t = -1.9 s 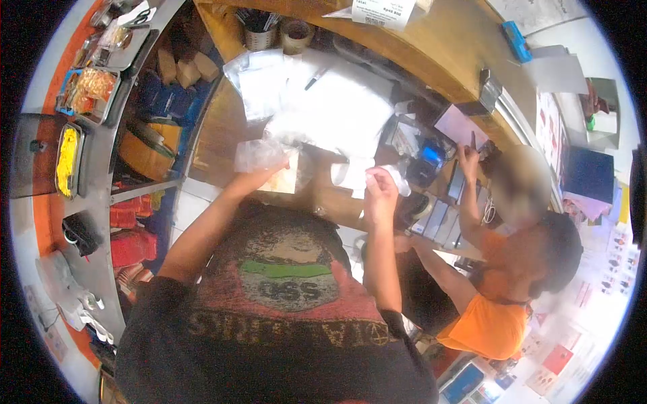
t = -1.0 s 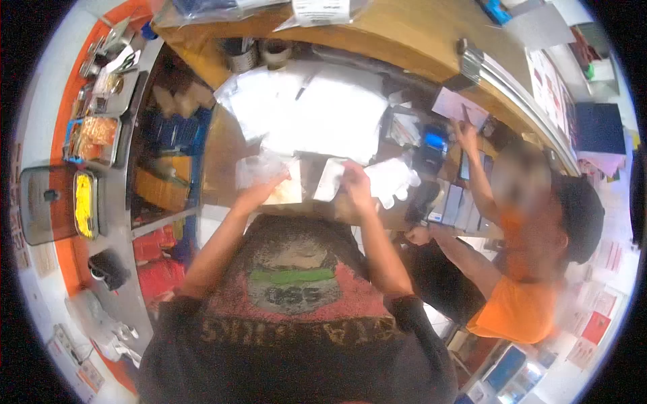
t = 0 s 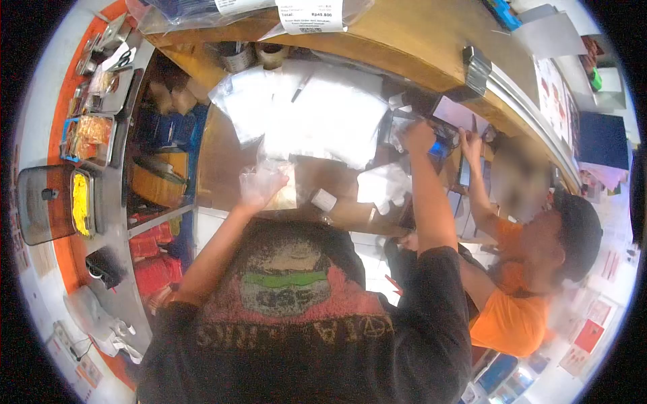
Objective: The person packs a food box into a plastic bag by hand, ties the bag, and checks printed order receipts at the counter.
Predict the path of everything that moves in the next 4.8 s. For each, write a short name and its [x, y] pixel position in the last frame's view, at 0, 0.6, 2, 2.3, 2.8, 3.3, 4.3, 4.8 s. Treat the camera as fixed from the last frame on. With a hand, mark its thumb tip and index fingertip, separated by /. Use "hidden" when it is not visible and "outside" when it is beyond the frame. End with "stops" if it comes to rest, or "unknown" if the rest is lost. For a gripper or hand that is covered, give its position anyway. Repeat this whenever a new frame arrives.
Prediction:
food box in clear plastic bag: [275, 185] [274, 185] [268, 173] [271, 183] stops
left hand: [283, 180]/[274, 180] [287, 181]/[278, 180] [271, 180]/[271, 172] [258, 196]/[258, 182] [270, 203]/[276, 199] [271, 188]/[275, 185] [275, 189]/[276, 184] [274, 193]/[268, 193]
right hand: [405, 128]/[415, 131] [425, 126]/[424, 126] [277, 193]/[274, 176] [275, 187]/[276, 181] [275, 181]/[277, 179] [285, 181]/[291, 172] [283, 184]/[286, 172] [278, 189]/[278, 182]

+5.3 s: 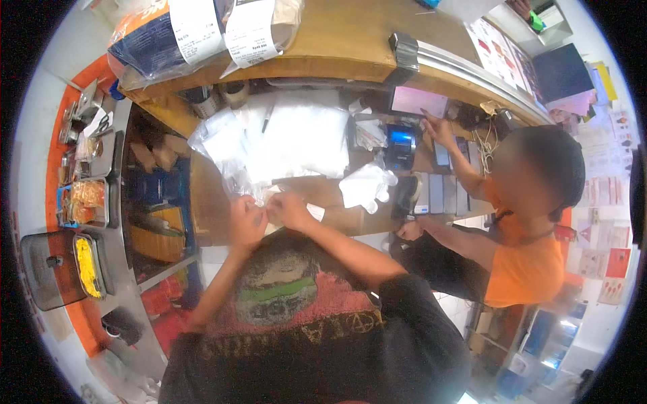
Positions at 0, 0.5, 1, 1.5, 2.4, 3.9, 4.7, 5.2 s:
short printed receipt: [315, 212] [315, 212] [342, 209] [345, 229] [373, 225] [257, 232] [259, 227] [264, 222]
left hand: [264, 214]/[261, 212] [265, 218]/[263, 213] [342, 217]/[340, 208] [341, 228]/[346, 225] [386, 223]/[388, 222] [244, 224]/[247, 222] [249, 209]/[249, 199] [228, 203]/[234, 194]
right hand: [269, 208]/[272, 207] [325, 198]/[332, 198] [344, 220]/[360, 205] [400, 213]/[419, 216] [377, 246]/[372, 248] [272, 247]/[276, 248] [275, 221]/[273, 201] [284, 201]/[283, 195]

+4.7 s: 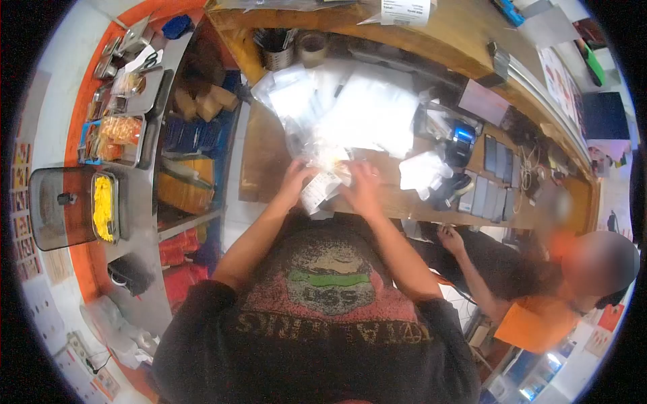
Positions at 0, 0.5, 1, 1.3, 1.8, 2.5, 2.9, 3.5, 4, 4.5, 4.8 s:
food box in clear plastic bag: [330, 166] [348, 157] [575, 87] [572, 83] [577, 85] stops
short printed receipt: [318, 191] [339, 185] [586, 75] [580, 78] hidden hidden hidden hidden hidden hidden hidden
left hand: [313, 170]/[312, 160] [291, 159]/[298, 152] [340, 132]/[343, 127] [462, 141]/[465, 132] [622, 219]/[612, 239] [617, 268]/[615, 275] [601, 307]/[608, 302] outside outside outside outside
right hand: [342, 187]/[345, 166] [366, 167]/[365, 161] [595, 98]/[593, 98] [585, 86]/[583, 90] [582, 85]/[585, 85] [542, 97]/[546, 89] [540, 90]/[539, 85] [540, 88]/[537, 85] [537, 87]/[537, 81] [509, 144]/[512, 137] [448, 165]/[446, 160]

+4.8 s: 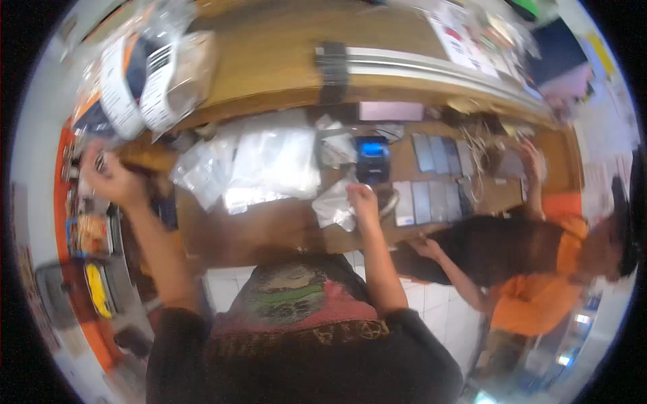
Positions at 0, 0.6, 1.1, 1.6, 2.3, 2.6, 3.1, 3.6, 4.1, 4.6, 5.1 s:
long printed receipt: hidden [169, 394] [169, 394] [166, 383] [135, 362] [137, 351] [190, 233] [420, 43] outside outside [496, 4]
left hand: [107, 149]/[101, 141] [190, 313]/[188, 307] [170, 400]/[176, 402] [169, 387]/[169, 385] [151, 370]/[140, 354] [155, 362]/[145, 344] [201, 288]/[200, 273] [211, 231]/[202, 218] [211, 226]/[200, 214] stops
right hand: [352, 192]/[349, 187] [256, 235]/[256, 235] [207, 313]/[211, 312] [189, 322]/[190, 317] [126, 364]/[108, 347] [130, 352]/[114, 327] [196, 252]/[214, 196] [427, 51]/[454, 24] [467, 2]/outside outside [483, 1]/[503, 4]

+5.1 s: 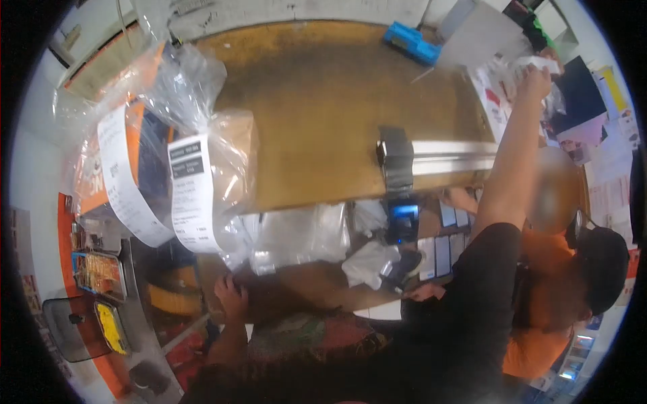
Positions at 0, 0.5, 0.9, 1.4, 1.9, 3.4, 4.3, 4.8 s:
long printed receipt: [538, 67] [566, 59] [566, 59] [566, 59] hidden hidden hidden hidden
right hand: [527, 64]/[543, 66] [512, 167]/[516, 153] [342, 318]/[333, 306] [373, 352]/[352, 341] [348, 348]/[330, 341] [352, 309]/[349, 304] [343, 307]/[343, 301] [342, 307]/[342, 302]

